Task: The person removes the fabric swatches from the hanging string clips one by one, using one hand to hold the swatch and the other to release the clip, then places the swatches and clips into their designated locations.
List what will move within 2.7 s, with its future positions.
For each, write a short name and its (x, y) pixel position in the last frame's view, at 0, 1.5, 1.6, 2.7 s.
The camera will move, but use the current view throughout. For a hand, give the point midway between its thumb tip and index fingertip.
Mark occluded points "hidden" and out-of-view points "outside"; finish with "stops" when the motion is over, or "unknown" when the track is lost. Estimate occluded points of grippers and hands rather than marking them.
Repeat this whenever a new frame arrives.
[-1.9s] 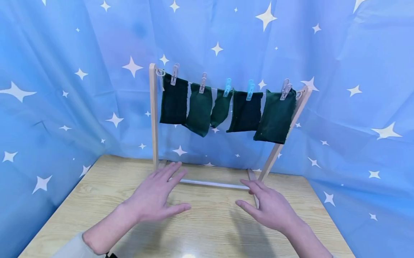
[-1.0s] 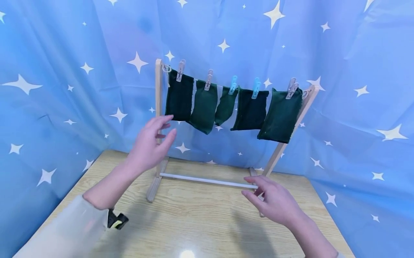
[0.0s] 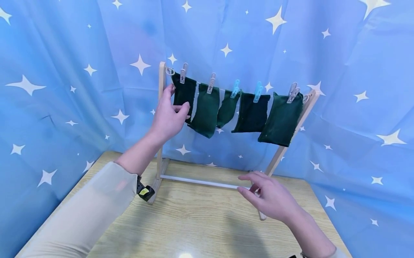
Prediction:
dark green fabric swatch: (184, 97) (182, 103) (182, 104) (180, 106)
left hand: (185, 91) (179, 96) stops
right hand: (243, 185) (208, 101) (200, 91) (182, 72)

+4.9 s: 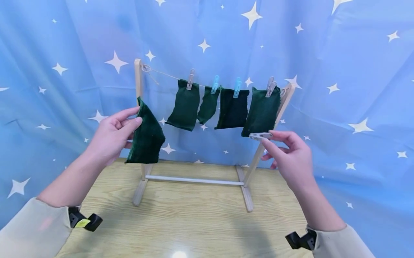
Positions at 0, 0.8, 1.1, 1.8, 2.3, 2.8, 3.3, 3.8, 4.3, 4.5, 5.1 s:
dark green fabric swatch: (147, 135) (117, 164) (107, 172) (103, 179) (101, 183) (104, 185) (100, 185) (100, 184) (100, 179) stops
translucent gray clothespin: (261, 136) (279, 170) (283, 180) (277, 189) (272, 189) stops
left hand: (144, 112) (116, 144) (107, 151) (105, 159) (104, 163) (107, 165) (97, 170) (99, 177) (103, 181) (102, 180) (99, 185)
right hand: (270, 137) (288, 171) (291, 177) (286, 190) (280, 191) stops

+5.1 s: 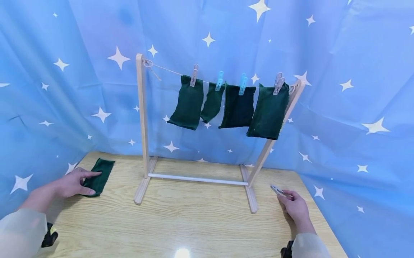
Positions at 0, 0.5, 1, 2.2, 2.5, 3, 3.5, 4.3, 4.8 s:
dark green fabric swatch: (100, 178) (101, 177) (101, 176) (100, 176) (88, 163) stops
left hand: (101, 182) (101, 182) (101, 182) (100, 181) (101, 176) (117, 163) (135, 152) (174, 126) (187, 96)
right hand: (286, 194) (287, 194) (287, 193) (287, 193) (292, 190) (288, 176) (273, 161) (250, 138) (243, 132)

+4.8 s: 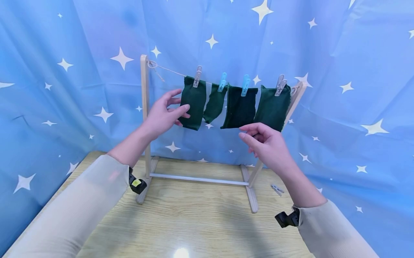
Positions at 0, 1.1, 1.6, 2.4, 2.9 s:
green fabric swatch: (193, 104) (193, 109) (191, 110) stops
right hand: (245, 133) (213, 95) (200, 71) (198, 80) (208, 75)

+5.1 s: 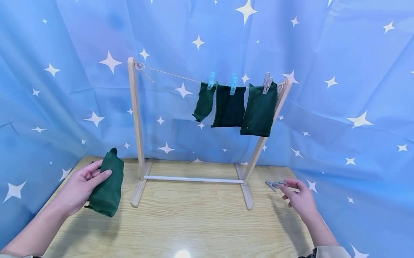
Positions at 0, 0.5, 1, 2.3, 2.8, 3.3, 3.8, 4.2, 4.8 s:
green fabric swatch: (108, 183) (105, 185) (106, 186) (115, 187) (119, 189) stops
translucent gray clothespin: (279, 183) (290, 192) (286, 188) stops
left hand: (117, 166) (112, 167) (113, 170) (122, 172) (123, 175) (133, 176) (131, 173) (126, 167) (131, 176)
right hand: (288, 183) (298, 192) (294, 191) stops

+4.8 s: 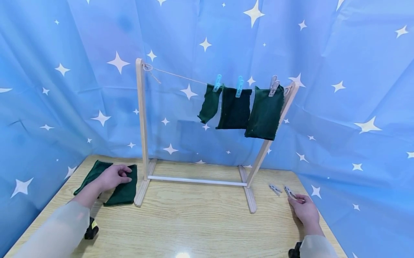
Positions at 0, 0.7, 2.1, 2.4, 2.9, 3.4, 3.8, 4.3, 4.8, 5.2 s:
left hand: (135, 175) (131, 178) (127, 191) (128, 188) (128, 189) (132, 183) (147, 171) (176, 145) (201, 114) (212, 99)
right hand: (299, 198) (299, 197) (299, 197) (299, 198) (298, 196) (303, 193) (298, 176) (280, 147) (253, 113) (236, 94)

